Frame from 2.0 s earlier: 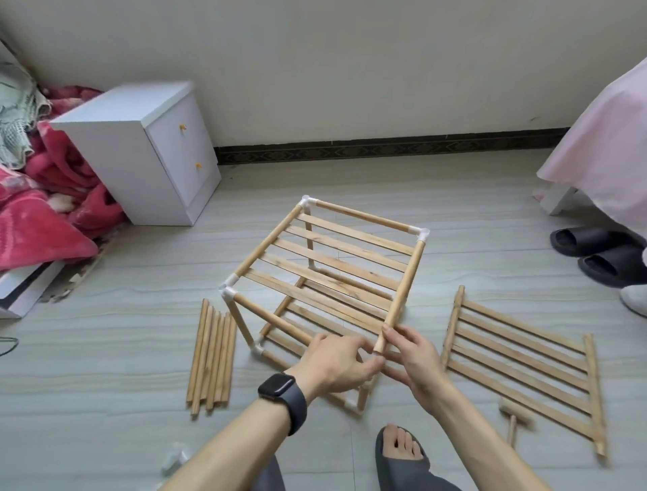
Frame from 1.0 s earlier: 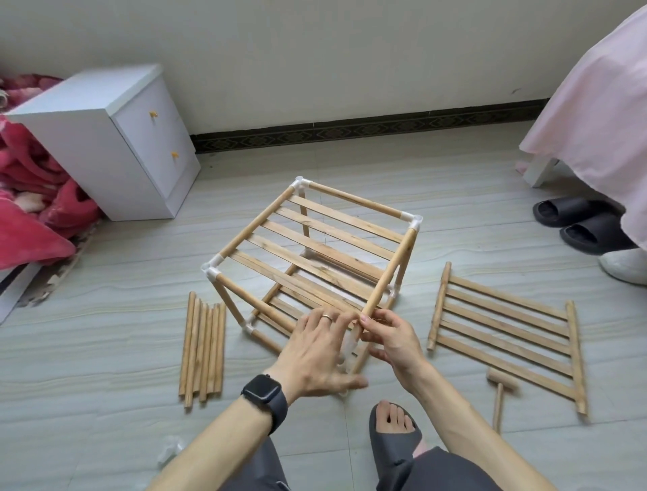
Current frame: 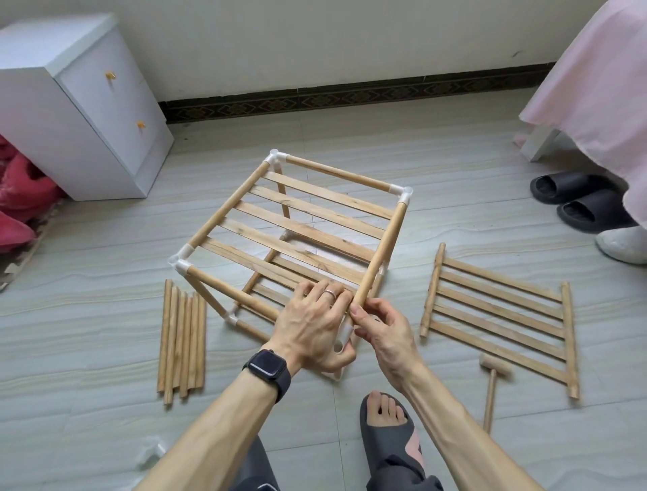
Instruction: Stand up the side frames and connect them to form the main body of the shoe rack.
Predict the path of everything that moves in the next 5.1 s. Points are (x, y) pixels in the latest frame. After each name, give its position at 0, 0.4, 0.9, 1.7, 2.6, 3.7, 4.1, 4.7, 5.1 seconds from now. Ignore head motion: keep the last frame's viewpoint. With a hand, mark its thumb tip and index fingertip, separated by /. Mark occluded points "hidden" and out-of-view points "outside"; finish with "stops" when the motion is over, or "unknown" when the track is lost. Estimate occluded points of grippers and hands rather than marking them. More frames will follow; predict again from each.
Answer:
wooden slatted rack frame: (298, 249) (298, 248) (293, 244) (290, 244) (292, 247) (308, 261) (308, 283) (290, 285) (295, 280)
left hand: (346, 342)/(342, 301) (353, 337)/(353, 286) (351, 332)/(344, 293) (358, 321)/(353, 260) (351, 339)/(332, 266) (237, 342)/(243, 302) (250, 364)/(249, 305) (181, 350)/(178, 340) (203, 367)/(195, 362)
right hand: (351, 309)/(349, 302) (365, 275)/(360, 281) (355, 276)/(354, 285) (360, 250)/(353, 278) (365, 262)/(368, 268) (382, 312)/(371, 275) (374, 346)/(357, 290) (202, 307)/(202, 270) (209, 310)/(212, 279)

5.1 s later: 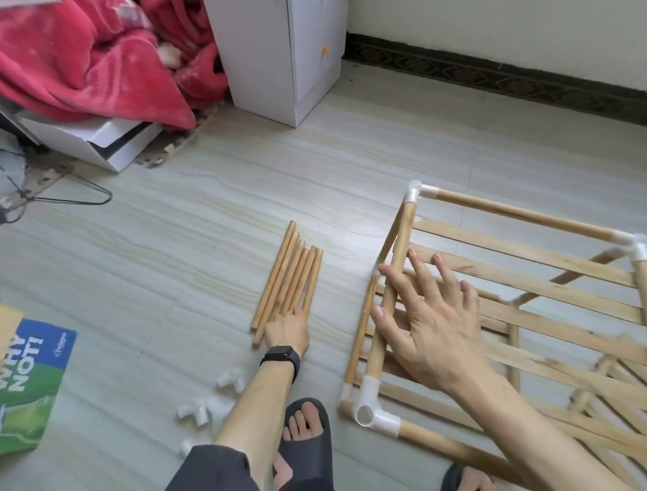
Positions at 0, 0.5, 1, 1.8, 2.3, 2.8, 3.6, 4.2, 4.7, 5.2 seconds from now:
wooden slatted rack frame: (511, 329) (530, 346) (553, 388) (502, 328) (495, 331) (493, 336) (510, 331) (516, 361) (516, 361) (507, 352)
wooden dowel: hidden (355, 217) (540, 252) (514, 106) (451, 90) (452, 101) (445, 110) stops
wooden dowel: hidden hidden hidden hidden hidden hidden hidden (356, 293) outside outside
left hand: (300, 328)/(294, 318) (341, 266)/(345, 263) (469, 262)/(461, 274) (421, 230)/(400, 224) (412, 233)/(398, 230) (411, 233)/(400, 236) (292, 328)/(290, 328) (316, 327)/(334, 320) (596, 387)/(571, 378) (547, 328)/(528, 272)
right hand: (380, 305)/(382, 264) (381, 308)/(390, 259) (498, 240)/(499, 212) (471, 121)/(470, 144) (427, 115)/(438, 135) (429, 122)/(442, 135) (412, 259)/(420, 231) (424, 287)/(436, 229) outside outside

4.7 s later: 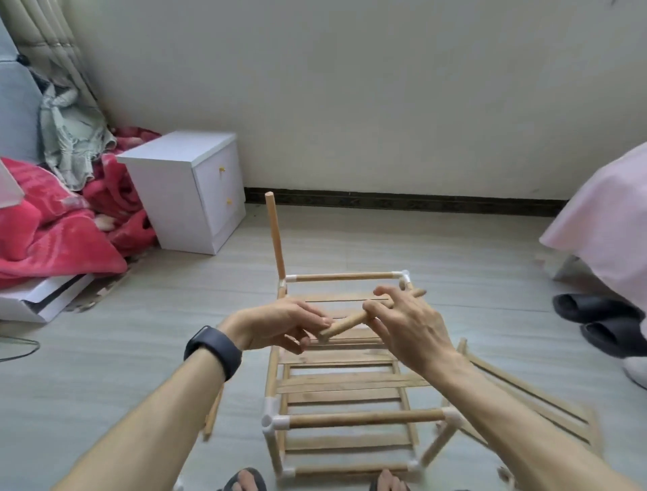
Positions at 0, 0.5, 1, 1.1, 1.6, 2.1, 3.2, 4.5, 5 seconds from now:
wooden slatted rack frame: (351, 359) (352, 354) (353, 354) (352, 354) (351, 352) (354, 354) (354, 334) (343, 338) (351, 342)
wooden dowel: (370, 314) (472, 266) (440, 248) (434, 243) (412, 224) (419, 232) stops
left hand: (331, 327)/(336, 334) (356, 327)/(347, 302) (351, 328)/(341, 301) (351, 328)/(341, 301) (351, 331)/(341, 302) (351, 334)/(341, 303) (220, 332)/(219, 320) (216, 423)/(207, 424) (190, 313)/(188, 335)
right hand: (368, 317)/(375, 314) (459, 265)/(458, 269) (435, 244)/(435, 252) (428, 241)/(430, 249) (407, 222)/(415, 228) (410, 241)/(415, 247) (272, 340)/(274, 314) (273, 339)/(277, 319) (271, 341)/(291, 309)

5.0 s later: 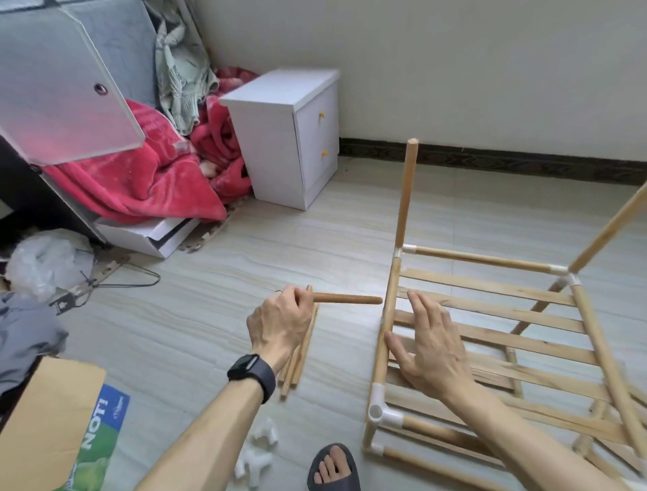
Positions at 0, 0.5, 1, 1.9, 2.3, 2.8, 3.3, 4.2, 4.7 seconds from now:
wooden slatted rack frame: (490, 354) (530, 398) (501, 367) (491, 374) (495, 376) (495, 371) (479, 351) (482, 364) (482, 364)
wooden dowel: (329, 298) outside outside outside outside outside stops
wooden dowel: hidden hidden hidden hidden hidden hidden hidden (333, 310) (458, 360)
left hand: (300, 286)/(296, 308) outside/(610, 272) (549, 423)/(526, 358) (526, 418)/(517, 362) (431, 394)/(427, 360) (355, 356)/(358, 342) (310, 379)/(302, 367) (330, 290)/(333, 311) (394, 245)/(401, 285)
right hand: (388, 333)/(411, 297) (608, 275)/(577, 296) outside outside outside (412, 357)/(409, 333) (390, 346)/(386, 313) (369, 348)/(383, 303) (418, 295)/(436, 336)

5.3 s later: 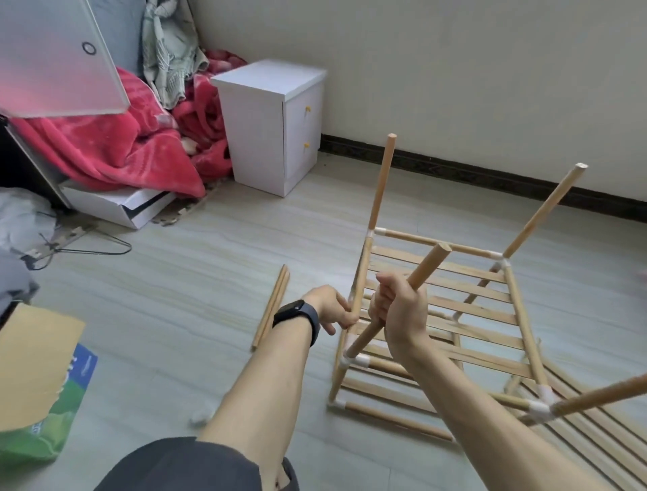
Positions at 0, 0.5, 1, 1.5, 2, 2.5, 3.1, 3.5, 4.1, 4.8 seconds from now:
wooden dowel: (602, 396) (602, 396) (602, 396) (602, 396) (602, 396) (602, 396) (602, 396) (602, 396) (631, 399) (632, 392)
wooden dowel: (397, 301) (382, 292) (357, 281) (414, 297) (364, 281) (370, 316) (360, 306) (360, 303) (365, 309) (370, 313)
left hand: (359, 318)/(349, 311) (354, 324)/(353, 324) (349, 322)/(352, 328) (356, 319)/(352, 325) (354, 326)/(352, 327) (351, 324)/(353, 327) (350, 260)/(354, 270) (429, 200)/(431, 240) (430, 260)/(403, 270) (396, 276)/(382, 310)
right hand: (377, 275)/(394, 300) (357, 282)/(375, 302) (331, 277)/(349, 300) (408, 274)/(421, 295) (341, 269)/(347, 293) (341, 308)/(352, 332) (337, 297)/(345, 318) (377, 335)/(388, 333) (619, 292)/(604, 338) (588, 361)/(593, 392)

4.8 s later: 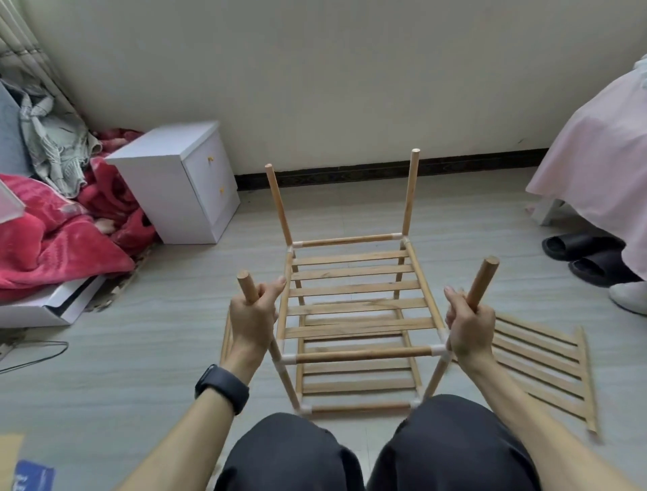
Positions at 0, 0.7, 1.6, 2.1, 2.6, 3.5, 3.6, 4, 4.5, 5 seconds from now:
wooden slatted rack frame: (356, 309) (345, 287) (342, 284) (332, 296) stops
wooden dowel: (471, 302) (453, 270) (438, 263) (418, 276) stops
wooden dowel: (260, 316) (259, 293) stops
white plastic corner connector: hidden hidden hidden hidden hidden (205, 267) (214, 236) (247, 218) (235, 229) (239, 226)
left hand: (281, 279)/(273, 309) (276, 297)/(277, 323) (275, 297)/(278, 321) (240, 422)/(227, 412) (216, 444)/(210, 417) (205, 266)/(195, 258) (215, 234)/(204, 223) (244, 213)/(241, 196) (222, 226)/(235, 221) (226, 218)/(238, 219)
right hand: (447, 291)/(452, 312) (423, 281)/(424, 303) (426, 281)/(425, 300) (353, 347)/(362, 345) (274, 345)/(273, 305) (281, 269)/(279, 260) (268, 226)/(267, 224) (258, 204)/(255, 202) (239, 225)/(247, 216) (244, 223)/(250, 212)

